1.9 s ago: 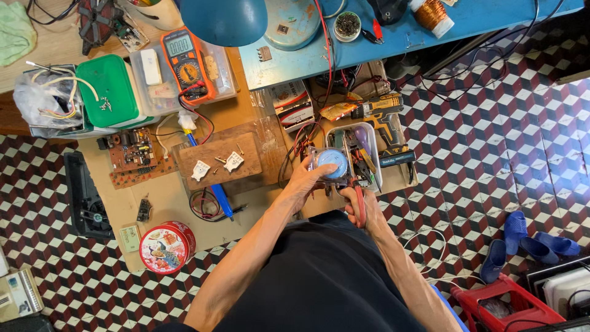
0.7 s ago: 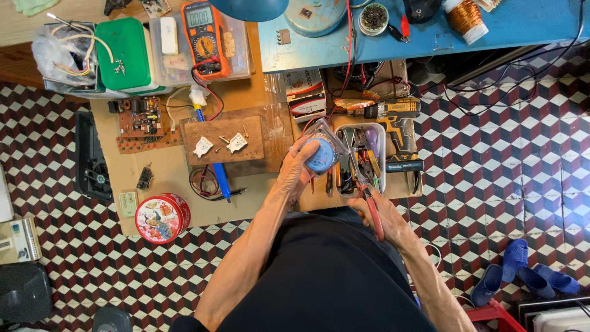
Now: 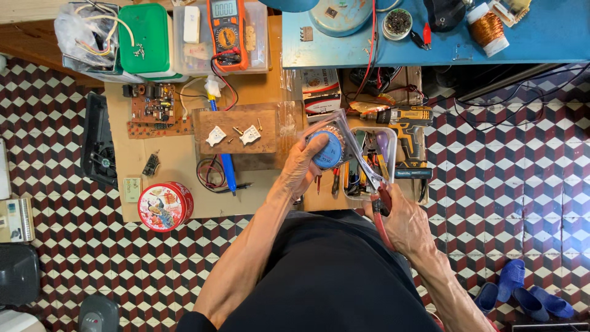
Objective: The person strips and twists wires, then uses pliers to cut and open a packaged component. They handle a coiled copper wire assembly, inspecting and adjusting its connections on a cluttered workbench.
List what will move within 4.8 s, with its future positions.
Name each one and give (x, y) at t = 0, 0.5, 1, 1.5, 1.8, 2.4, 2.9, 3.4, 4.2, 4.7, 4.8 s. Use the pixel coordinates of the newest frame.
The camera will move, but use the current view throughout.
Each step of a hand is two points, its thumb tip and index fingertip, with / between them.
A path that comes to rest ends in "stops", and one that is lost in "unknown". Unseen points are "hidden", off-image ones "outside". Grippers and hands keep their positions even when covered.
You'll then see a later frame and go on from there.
red-handled scissors: (378, 189) (381, 188) (384, 189) (380, 196) (380, 201) (386, 201) (383, 196) (381, 201) (376, 198) (376, 147) (372, 146)
copper-wound motor stator with white lead: (327, 147) (336, 152) (345, 162) (346, 164) (329, 152) (333, 154) (340, 165) (347, 174) (325, 169) (330, 154) (329, 150)
clear plastic blister packaging: (330, 140) (339, 146) (348, 157) (347, 159) (331, 148) (334, 148) (342, 159) (350, 171) (325, 168) (330, 154) (329, 150)
round light-blue label disc: (325, 149) (335, 156) (345, 166) (346, 167) (327, 155) (334, 157) (340, 168) (344, 176) (321, 162) (318, 147) (316, 144)
left hand: (322, 138)/(328, 122) (333, 146)/(337, 131) (346, 159)/(348, 140) (345, 154)/(347, 152) (325, 151)/(323, 135) (335, 155)/(335, 130) (342, 167)/(344, 143) (347, 176)/(349, 154) (320, 152)/(325, 155) (307, 137)/(329, 139) (305, 134)/(329, 136)
right hand: (367, 202)/(384, 193) (369, 200)/(386, 200) (373, 197)/(385, 202) (368, 202)/(372, 215) (365, 208)/(374, 214) (369, 204)/(379, 210) (368, 202)/(378, 208) (365, 200)/(374, 213) (369, 197)/(382, 204) (364, 166)/(380, 152) (347, 174)/(370, 136)

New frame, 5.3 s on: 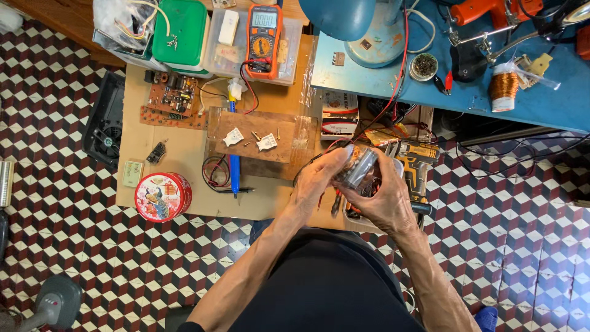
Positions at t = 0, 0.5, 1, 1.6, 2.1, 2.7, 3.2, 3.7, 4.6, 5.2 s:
copper-wound motor stator with white lead: (357, 168) (348, 166) (318, 147) (323, 142) (316, 161) (335, 179) (355, 202) (400, 198) (405, 232) (353, 205)
clear plastic blister packaging: (356, 167) (341, 162) (294, 138) (301, 135) (349, 162) (214, 156) (326, 169) (352, 165) (334, 153) (334, 153)
round light-blue label disc: (346, 155) (313, 146) (281, 138) (285, 136) (361, 154) (403, 95) hidden hidden (469, 106) (324, 61)
left hand: (342, 158)/(348, 153) (325, 156)/(336, 142) (286, 139)/(287, 123) (288, 142)/(295, 122) (312, 191)/(314, 127) (190, 151)/(213, 134) (308, 158)/(320, 154) (357, 150)/(364, 135) (438, 120)/(437, 116) (315, 80)/(320, 81)
right hand: (337, 190)/(364, 149) (332, 189)/(355, 143) (332, 157)/(330, 130) (311, 144)/(336, 134) (345, 153)/(342, 144) (357, 164)/(329, 160) (380, 196)/(358, 183) (403, 192)/(401, 187) (407, 224)/(406, 214) (357, 192)/(355, 185)

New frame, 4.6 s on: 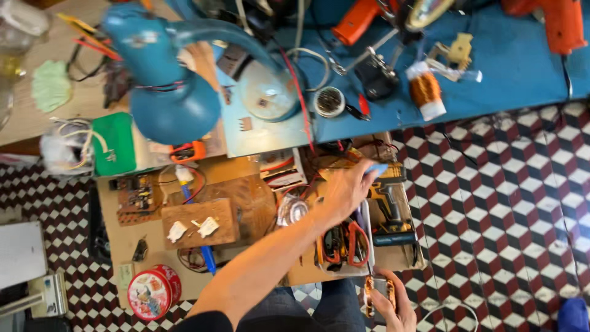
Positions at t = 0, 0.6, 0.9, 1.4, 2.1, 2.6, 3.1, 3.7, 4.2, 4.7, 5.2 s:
copper-wound motor stator with white lead: (379, 297) (297, 296) (283, 293) (290, 276) (290, 272) (286, 272) (286, 273) (296, 273) (260, 245) (222, 272) (184, 291)
round light-blue label disc: (376, 171) (214, 175) (205, 171) (216, 168) (221, 168) (226, 166) (274, 147) (277, 139) (265, 140) stops
left hand: (374, 170)/(373, 164) (231, 175)/(240, 169) (223, 173)/(239, 167) (228, 172)/(241, 168) (227, 170)/(242, 168) (229, 169)/(243, 169) (271, 146)/(279, 151) (272, 132)/(279, 140) (218, 272)/(231, 265) (170, 291)/(179, 284) (169, 291)/(197, 286)
right hand: (376, 290)/(379, 270) (293, 286)/(301, 266) (278, 283)/(289, 264) (285, 268)/(295, 252) (285, 266)/(293, 250) (281, 266)/(288, 251) (282, 264)/(291, 250) (290, 264)/(300, 250) (242, 253)/(264, 221) (208, 280)/(225, 243) (172, 298)/(184, 262)

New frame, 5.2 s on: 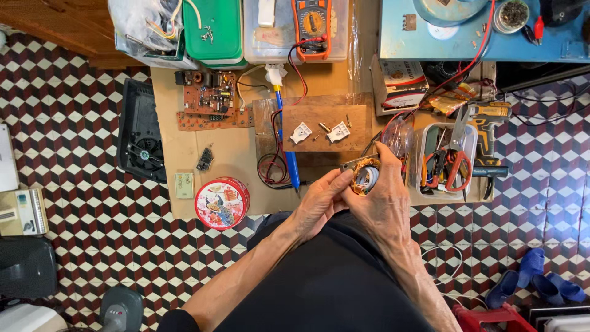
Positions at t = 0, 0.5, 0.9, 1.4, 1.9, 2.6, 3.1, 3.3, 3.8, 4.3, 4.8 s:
copper-wound motor stator with white lead: (363, 176) (367, 165) (374, 166) (368, 162) (385, 113) (390, 78) (387, 76) (387, 76) (389, 79) (398, 78) (387, 80)
left hand: (346, 174)/(358, 176) (347, 161)/(363, 159) (352, 160)/(370, 159) (342, 153)/(368, 160) (361, 98)/(383, 110) (373, 61)/(386, 74) (365, 64)/(381, 73) (364, 64)/(381, 71) (376, 67)/(384, 74) (392, 70)/(388, 76) (377, 73)/(376, 79)
right hand: (345, 183)/(381, 142) (402, 170)/(393, 153) (401, 169)/(396, 151) (394, 164)/(391, 149) (412, 117)/(407, 103) (418, 81)/(407, 72) (419, 77)/(408, 68) (415, 79)/(409, 68) (417, 82)/(407, 72) (422, 82)/(426, 81) (433, 85)/(425, 87)

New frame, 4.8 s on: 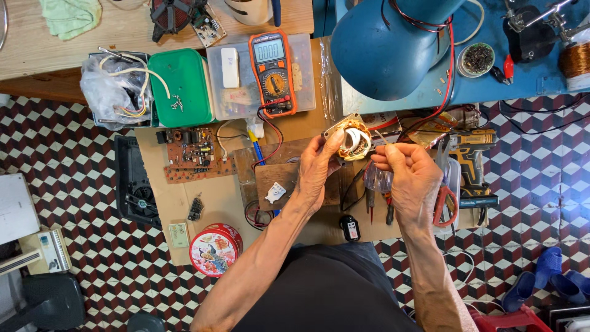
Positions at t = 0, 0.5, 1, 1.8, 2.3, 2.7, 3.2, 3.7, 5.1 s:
copper-wound motor stator with white lead: (349, 139) (339, 139) (344, 142) (346, 138) (338, 142) (345, 147) (353, 164) (363, 175) (355, 136)
left hand: (336, 138)/(340, 135) (324, 137)/(333, 134) (333, 144)/(336, 136) (345, 148)/(333, 134) (334, 146)/(325, 135) (334, 145)/(332, 142) (329, 156)/(341, 156) (339, 159)/(358, 161) (332, 114)/(351, 128)
right hand: (392, 147)/(387, 146) (401, 148)/(387, 148) (354, 152)/(366, 143) (373, 149)/(379, 142) (409, 134)/(398, 123) (410, 133)/(406, 107) (388, 167)/(391, 122) (371, 184)/(380, 135) (397, 112)/(388, 102)

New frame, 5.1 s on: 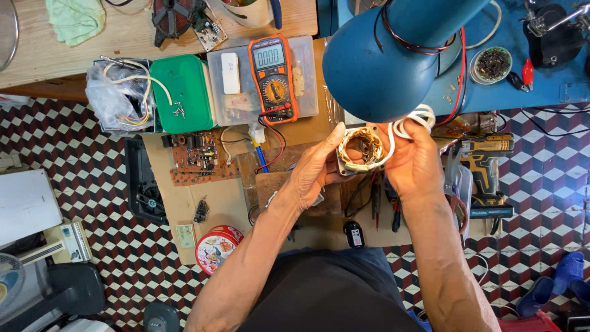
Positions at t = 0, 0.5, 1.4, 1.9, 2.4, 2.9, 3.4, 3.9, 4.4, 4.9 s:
left hand: (336, 129)/(358, 140) (339, 128)/(351, 140) (353, 148)/(342, 151) (363, 164)/(345, 147) (355, 181)/(361, 156) (362, 167)/(376, 148) (361, 144)/(357, 120) (356, 130)/(356, 125) (348, 132)/(354, 129) (334, 116)/(338, 127)
right hand: (408, 123)/(399, 111) (385, 123)/(382, 113) (369, 149)/(374, 147) (373, 152)/(376, 149) (396, 158)/(379, 150) (395, 143)/(388, 139) (388, 139)/(382, 135) (390, 138)/(379, 134) (384, 131)/(369, 131) (382, 112)/(368, 109)

